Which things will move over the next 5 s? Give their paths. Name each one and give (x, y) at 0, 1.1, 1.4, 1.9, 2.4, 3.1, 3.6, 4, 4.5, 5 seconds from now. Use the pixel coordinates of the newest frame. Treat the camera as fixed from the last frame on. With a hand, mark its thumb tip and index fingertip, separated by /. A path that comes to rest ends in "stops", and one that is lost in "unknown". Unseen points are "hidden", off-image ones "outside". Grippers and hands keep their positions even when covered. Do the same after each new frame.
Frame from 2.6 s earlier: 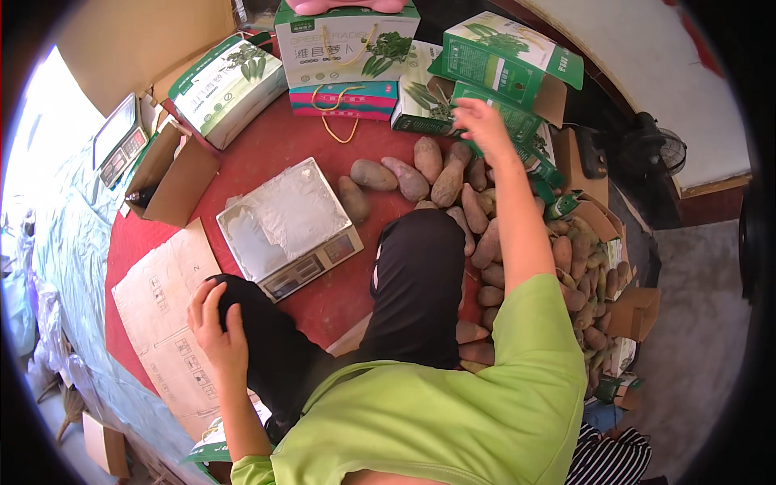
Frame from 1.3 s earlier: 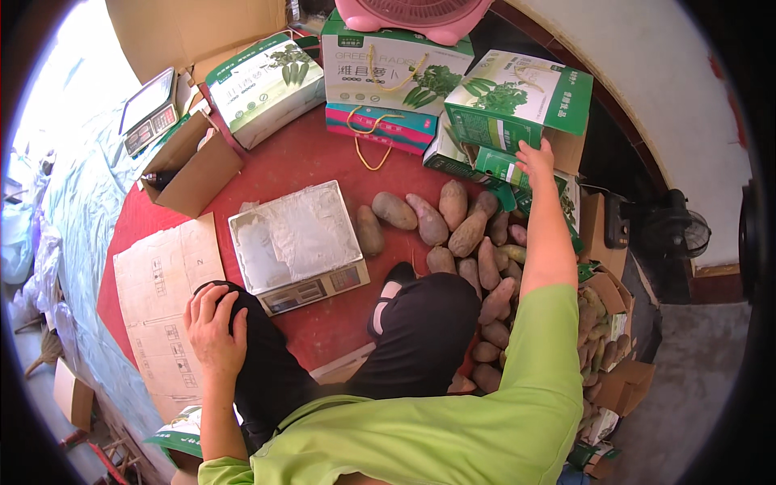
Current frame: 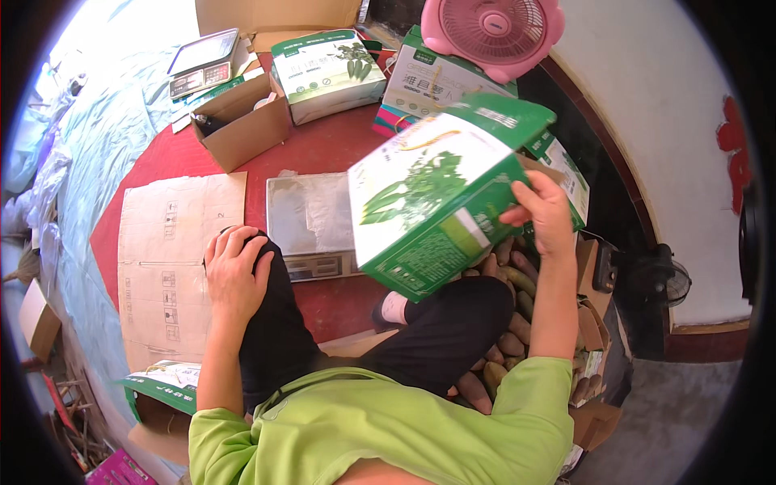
green and white cardboard gift box with rope handles: (443, 200) (323, 192) (335, 195) (336, 188) (351, 188) (365, 193) (363, 198) (362, 201) (362, 200) (354, 190)
left hand: (267, 255)/(262, 243) (250, 228)/(242, 177) (252, 210)/(260, 182) (285, 222)/(289, 218) (291, 218)/(294, 213) (288, 210)/(287, 199) (292, 204)/(292, 190) (289, 203)/(287, 188) (289, 203)/(287, 187) (280, 204)/(280, 189)
right hand: (515, 182)/(507, 179) (407, 213)/(414, 183) (402, 226)/(399, 192) (418, 188)/(420, 161) (427, 175)/(425, 163) (473, 189)/(471, 176) (443, 363)/(441, 361) (403, 384)/(403, 382) (428, 360)/(432, 357) (432, 354)/(449, 349)

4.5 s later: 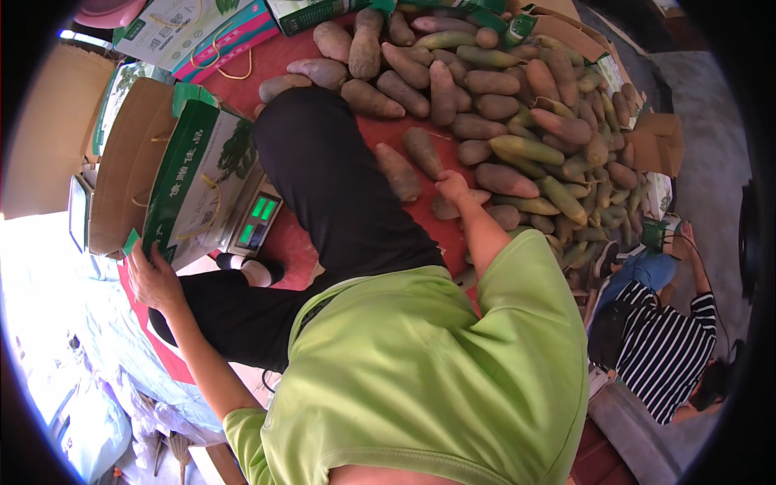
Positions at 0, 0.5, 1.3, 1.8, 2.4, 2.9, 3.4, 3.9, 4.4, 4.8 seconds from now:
green and white cardboard gift box with rope handles: (179, 173) (172, 174) (161, 185) (151, 191) (142, 194) (150, 194) (158, 183) (166, 172) stops
long brownish radish: (422, 152) (419, 152) (418, 139) (353, 57) (170, 178) hidden hidden hidden hidden hidden
long green radish: hidden hidden hidden hidden hidden hidden (413, 134) (413, 134) (413, 134) (398, 138)
right hand: (431, 186)/(434, 178) (429, 177)/(443, 157) (418, 151)/(425, 150) (368, 60)/(368, 53) (162, 183)/(162, 162) (136, 180)/(130, 172) (299, 89)/(297, 81) (393, 173)/(394, 164) (464, 134)/(474, 114) (458, 142)/(472, 125)

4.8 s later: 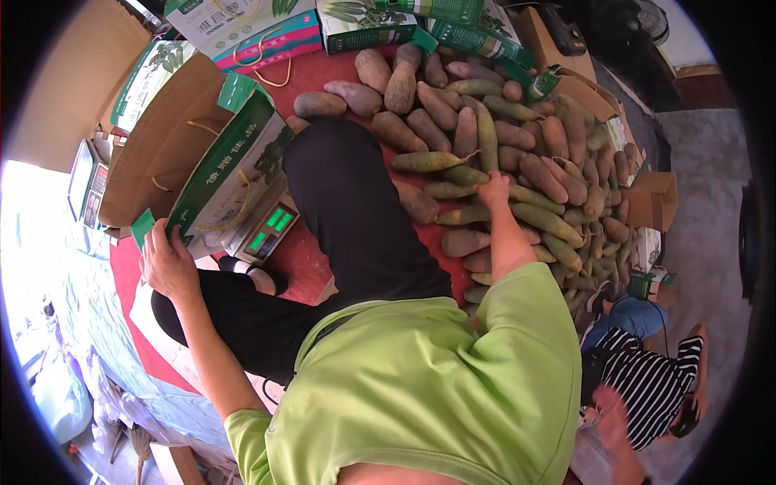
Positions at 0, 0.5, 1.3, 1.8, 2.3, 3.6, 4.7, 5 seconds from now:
green and white cardboard gift box with rope handles: (200, 154) (191, 157) (184, 166) (174, 167) (190, 154) (195, 151) (179, 174) (173, 178)
long green radish: (464, 176) (443, 181) (316, 52) hidden hidden hidden hidden hidden
long green radish: (464, 216) (464, 216) (464, 216) (464, 216) (464, 216) (464, 216) (432, 243) (364, 196)
right hand: (477, 187)/(492, 173) (464, 188)/(476, 174) (379, 46)/(382, 24) (195, 127)/(191, 120) (403, 113)/(403, 104) (494, 223)/(491, 202) (477, 227)/(490, 220) (465, 172)/(476, 153)

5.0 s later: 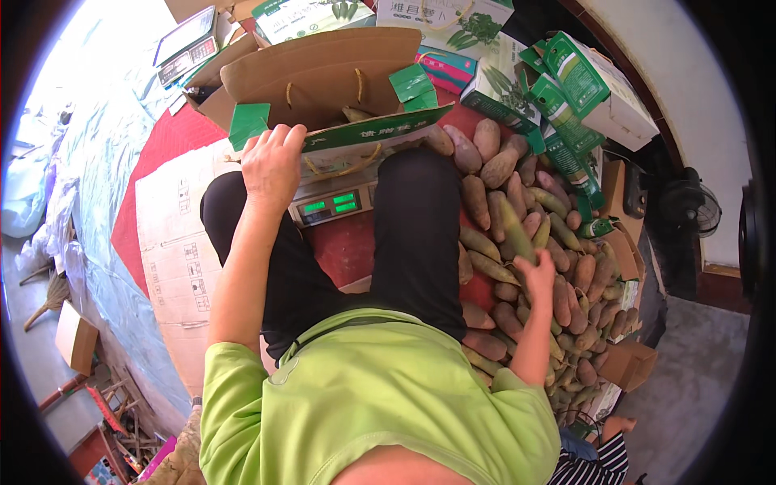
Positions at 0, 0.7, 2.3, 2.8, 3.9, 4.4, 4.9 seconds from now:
green and white cardboard gift box with rope handles: (330, 103) (328, 106) (344, 103) (343, 104) (319, 106) (333, 103) (346, 102)
long green radish: (515, 233) (345, 85) hidden hidden hidden hidden hidden
plump brownish radish: (477, 315) (477, 315) (487, 316) (485, 293) (371, 75) hidden hidden
left hand: (297, 143)/(301, 135) (296, 145)/(299, 133) (283, 140)/(283, 128) (290, 143)/(293, 132) (295, 157)/(302, 148) (289, 147)/(296, 138) (295, 142)/(295, 132)
right hand: (518, 260)/(532, 251) (385, 82)/(391, 52) (459, 312)/(458, 301) (472, 307)/(493, 288) (376, 101)/(391, 47) (413, 91)/(418, 70) (478, 257)/(482, 252)

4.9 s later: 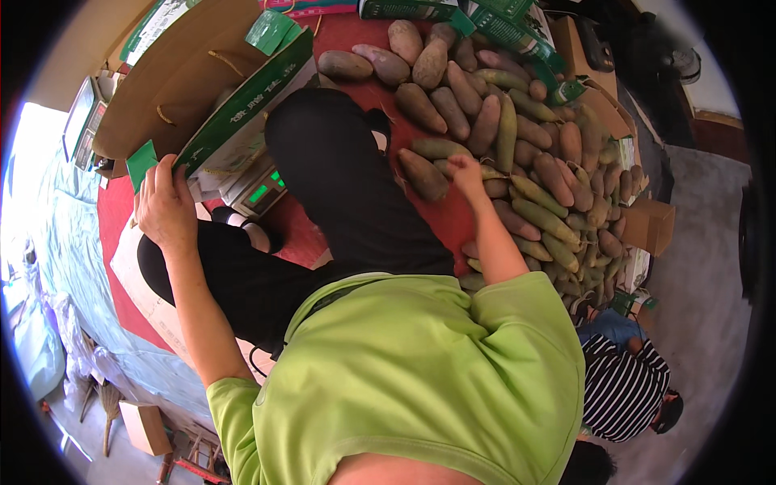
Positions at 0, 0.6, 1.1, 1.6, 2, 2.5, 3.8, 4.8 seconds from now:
long green radish: (483, 172) (483, 172) (483, 172) (463, 169) (461, 145) outside hidden hidden
right hand: (445, 165)/(447, 158) (453, 181)/(461, 175) (472, 172)/(471, 180) (473, 166)/(466, 174) (460, 147)/(470, 145) outside (452, 183)/(455, 179) (471, 151)/(467, 156)

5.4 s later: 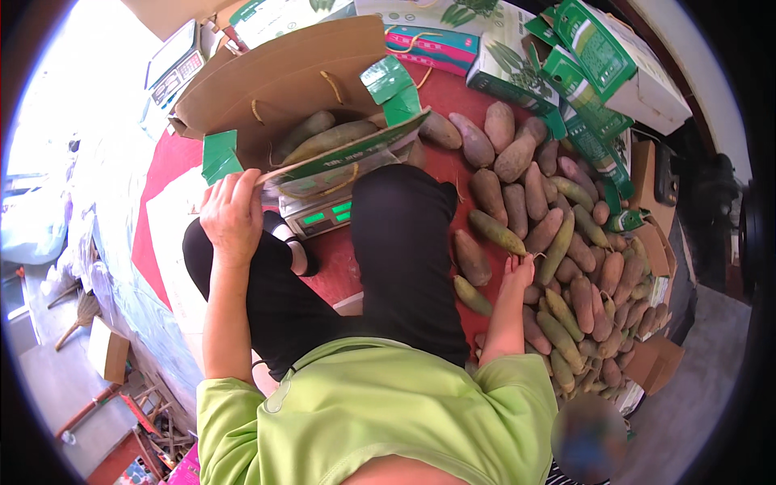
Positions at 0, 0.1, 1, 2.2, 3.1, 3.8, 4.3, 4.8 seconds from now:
green and white cardboard gift box with rope handles: (303, 115) (299, 118) (285, 122) (309, 112) (312, 123) (294, 156) (288, 164) (288, 164)
thick green radish: (497, 232) (498, 228) (481, 61) (341, 106) stops
small green radish: (473, 296) (473, 296) (473, 296) (473, 296) (452, 282) hidden hidden hidden
left hand: (254, 185)/(254, 172) (257, 189)/(257, 174) (261, 195)/(263, 184) (257, 182)/(256, 171) (253, 176)/(251, 163) (259, 176)/(256, 165) (254, 176)/(238, 158) (246, 178)/(230, 162)
right hand: (530, 254)/(527, 254) (533, 246)/(529, 245) outside (478, 221)/(479, 213) (458, 278)/(466, 272) (457, 269)/(457, 271) (474, 267)/(466, 270) (469, 261)/(463, 262)

